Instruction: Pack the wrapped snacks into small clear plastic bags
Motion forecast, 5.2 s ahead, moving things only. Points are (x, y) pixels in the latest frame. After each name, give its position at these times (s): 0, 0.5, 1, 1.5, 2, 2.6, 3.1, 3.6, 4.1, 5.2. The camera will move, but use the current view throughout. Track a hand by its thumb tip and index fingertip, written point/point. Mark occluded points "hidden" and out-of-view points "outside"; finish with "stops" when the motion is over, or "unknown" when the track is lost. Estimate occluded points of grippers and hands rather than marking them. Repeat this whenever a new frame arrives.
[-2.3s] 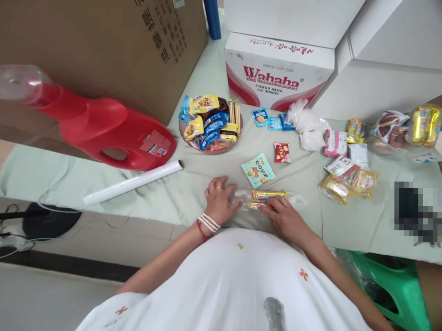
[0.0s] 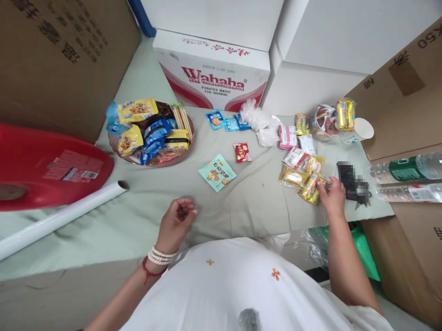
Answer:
clear plastic wrap piece: hidden (278, 127) (269, 165) (236, 190) (231, 196) (222, 196) (226, 196) (233, 202) (243, 194) (241, 191)
left hand: (197, 209)/(190, 203) (178, 215)/(181, 216) (189, 213)/(193, 214) (226, 187)/(224, 193) (223, 194)/(217, 206) (220, 198)/(217, 210) (216, 194)/(214, 207) (216, 197)/(219, 201) (236, 189)/(235, 185) (227, 193)/(225, 187)
right hand: (319, 182)/(327, 176) (281, 134)/(282, 134) (270, 172)/(275, 172) (266, 197)/(268, 199) (262, 175)/(268, 173) (246, 190)/(246, 196) (237, 196)/(239, 196) (256, 197)/(257, 197) (256, 202)/(258, 203) (245, 187)/(247, 187)

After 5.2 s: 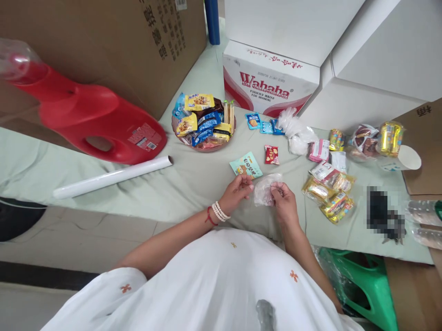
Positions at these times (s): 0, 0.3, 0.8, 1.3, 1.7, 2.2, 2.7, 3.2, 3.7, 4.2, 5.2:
clear plastic wrap piece: (267, 189) (268, 189) (265, 191) (267, 198) (254, 195) (256, 197) (256, 192) (256, 195) (255, 195) (260, 197) (261, 197)
left hand: (256, 187)/(252, 181) (261, 203)/(257, 203) (248, 192)/(245, 194) (228, 159)/(225, 159) (254, 186)/(252, 189) (250, 183)/(249, 191) (253, 184)/(248, 180) (251, 186)/(246, 183) (243, 181)/(241, 184) (249, 188)/(245, 190) (253, 190)/(249, 193)
right hand: (271, 186)/(271, 187) (269, 186)/(269, 187) (276, 186)/(277, 190) (275, 198)/(276, 201) (262, 200)/(261, 205) (265, 183)/(264, 186) (264, 182)/(263, 186) (263, 183)/(263, 187) (269, 184)/(268, 187) (273, 185)/(274, 188) (274, 186)/(275, 190)

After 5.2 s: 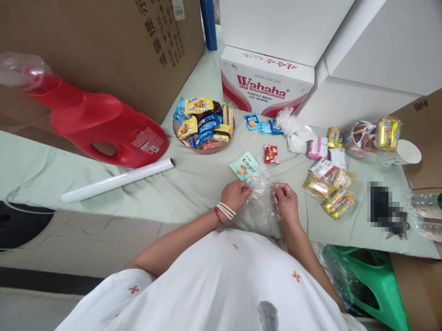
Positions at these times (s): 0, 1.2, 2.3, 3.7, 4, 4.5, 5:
clear plastic wrap piece: (262, 195) (259, 205) (260, 196) (259, 199) (255, 201) stops
small blue snack packets: (258, 124) (258, 124) (258, 124) (258, 124) (258, 124) (256, 124) (248, 118)
left hand: (254, 189)/(250, 192) (243, 181)/(239, 192) (233, 183)/(214, 164) (237, 209)/(234, 182) (236, 206)/(234, 181) stops
right hand: (274, 184)/(275, 188) (288, 196)/(287, 199) (284, 177)/(283, 184) (274, 210)/(267, 205) (277, 155)/(274, 157) (262, 141)/(263, 134) (247, 118)/(255, 118)

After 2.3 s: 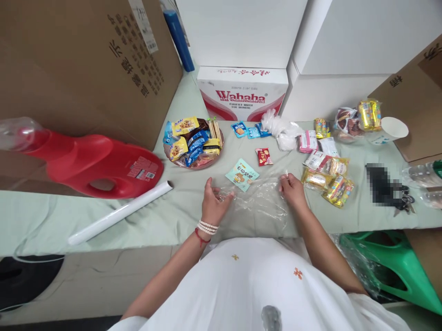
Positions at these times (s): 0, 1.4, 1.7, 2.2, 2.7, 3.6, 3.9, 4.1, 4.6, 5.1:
small blue snack packets: (247, 131) (247, 131) (247, 131) (243, 131) (234, 126) (250, 150) (256, 199) (279, 215) (253, 207) (246, 203)
left hand: (232, 193)/(211, 178) (241, 217)/(234, 190) (239, 214)/(233, 190) (240, 214)/(233, 190) (239, 213)/(233, 190) (239, 214)/(233, 189) (239, 223)/(233, 193) (238, 221)/(231, 193) (241, 226)/(232, 195) (240, 225)/(229, 194)
right hand: (281, 176)/(281, 183) (277, 210)/(269, 207) (269, 157)/(267, 159) (252, 146)/(252, 138) (234, 127)/(242, 125) (252, 159)/(254, 149) (264, 210)/(260, 192) (284, 227)/(278, 207) (260, 218)/(257, 198) (255, 215)/(249, 194)

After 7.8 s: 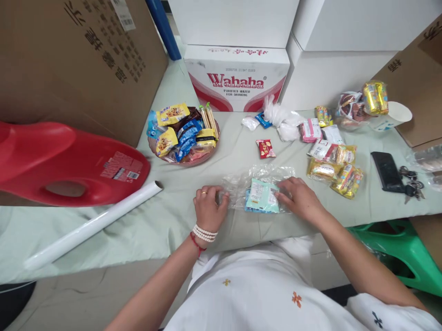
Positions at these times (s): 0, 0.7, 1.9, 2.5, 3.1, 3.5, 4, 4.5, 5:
clear plastic wrap piece: (257, 189) (252, 191) (251, 192) (256, 199) (266, 198) (266, 201) (250, 200) (269, 196) (299, 170)
small blue snack packets: (254, 209) hidden hidden hidden hidden hidden hidden (265, 192) (299, 170)
mint green snack packet: (263, 196) (258, 203) (253, 200) (254, 201) (264, 200) (264, 201) (249, 200) (270, 196) (299, 170)
left hand: (225, 193)/(222, 192) (204, 202)/(192, 195) (253, 200)/(254, 198) (232, 195)/(227, 192) (258, 204)/(265, 202) (259, 204)/(266, 200) (245, 195)/(240, 187) (269, 213)/(277, 214) (249, 208)/(250, 201)
right hand: (277, 192)/(278, 188) (261, 186)/(257, 190) (262, 202)/(252, 199) (259, 214)/(243, 208) (272, 209)/(266, 206) (285, 199)/(283, 200) (259, 192)/(254, 195) (286, 200)/(272, 203) (308, 172)/(310, 164)

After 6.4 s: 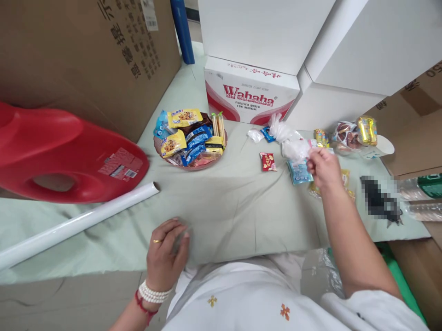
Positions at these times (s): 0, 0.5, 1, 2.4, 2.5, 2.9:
clear plastic wrap piece: (297, 150) (258, 191) (256, 193) (253, 193) (252, 192) (258, 188)
left hand: (186, 233)/(189, 228) (256, 181)/(255, 189) (247, 183)/(243, 187) (256, 191)/(252, 194) (255, 190)/(250, 193) (247, 183)/(241, 187)
right hand: (308, 149)/(308, 155) (267, 205)/(263, 203) (268, 190)/(267, 193) (256, 197)/(256, 197) (257, 196)/(256, 197) (281, 190)/(283, 191)

